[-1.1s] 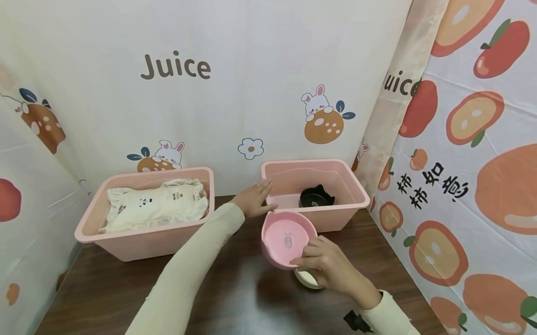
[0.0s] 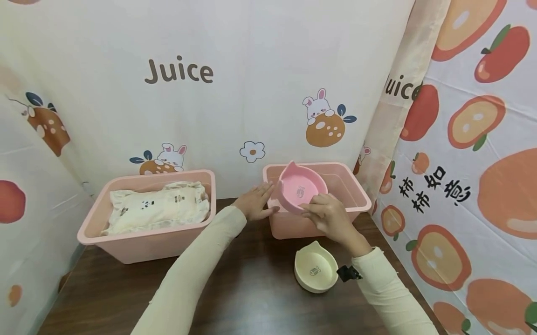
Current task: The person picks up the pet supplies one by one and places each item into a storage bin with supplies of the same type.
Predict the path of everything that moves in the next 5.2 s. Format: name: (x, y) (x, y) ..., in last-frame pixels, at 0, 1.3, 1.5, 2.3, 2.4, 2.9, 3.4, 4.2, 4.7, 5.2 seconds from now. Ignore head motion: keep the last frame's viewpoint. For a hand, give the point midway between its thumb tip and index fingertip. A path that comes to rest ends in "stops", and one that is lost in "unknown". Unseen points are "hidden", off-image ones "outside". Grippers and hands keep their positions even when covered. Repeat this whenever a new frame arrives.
pink cat-ear pet bowl: (302, 188) (289, 190) (287, 191) (283, 195) (283, 195) (281, 198) stops
right hand: (300, 214) (290, 201) (287, 202) (286, 206) (286, 207) (284, 209) (286, 212) stops

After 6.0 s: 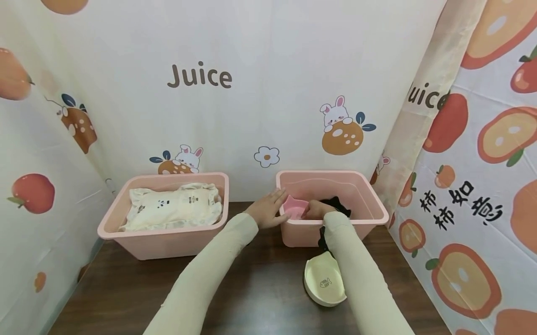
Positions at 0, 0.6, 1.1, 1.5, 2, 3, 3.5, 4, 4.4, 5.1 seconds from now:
right hand: (303, 221) (299, 219) (295, 217) (295, 203) (302, 208) (332, 290) (326, 303) (320, 305) (319, 305) (322, 311)

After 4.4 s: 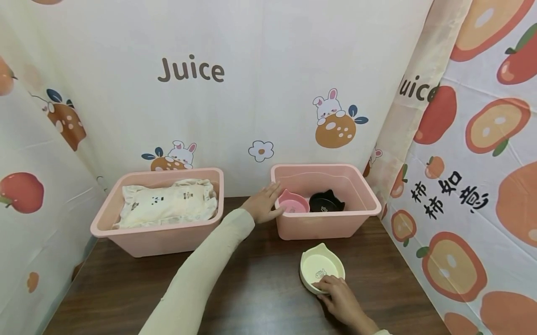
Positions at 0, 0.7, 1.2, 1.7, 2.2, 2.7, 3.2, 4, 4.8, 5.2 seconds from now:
cream cat-ear pet bowl: (321, 270) (320, 273) (327, 250) (324, 224) (321, 198) (312, 182) (303, 184) (297, 193) (292, 197) (291, 198)
right hand: (315, 296) (318, 301) (327, 281) (322, 253) (318, 222) (308, 199) (300, 197) (295, 204) (293, 211) (293, 212)

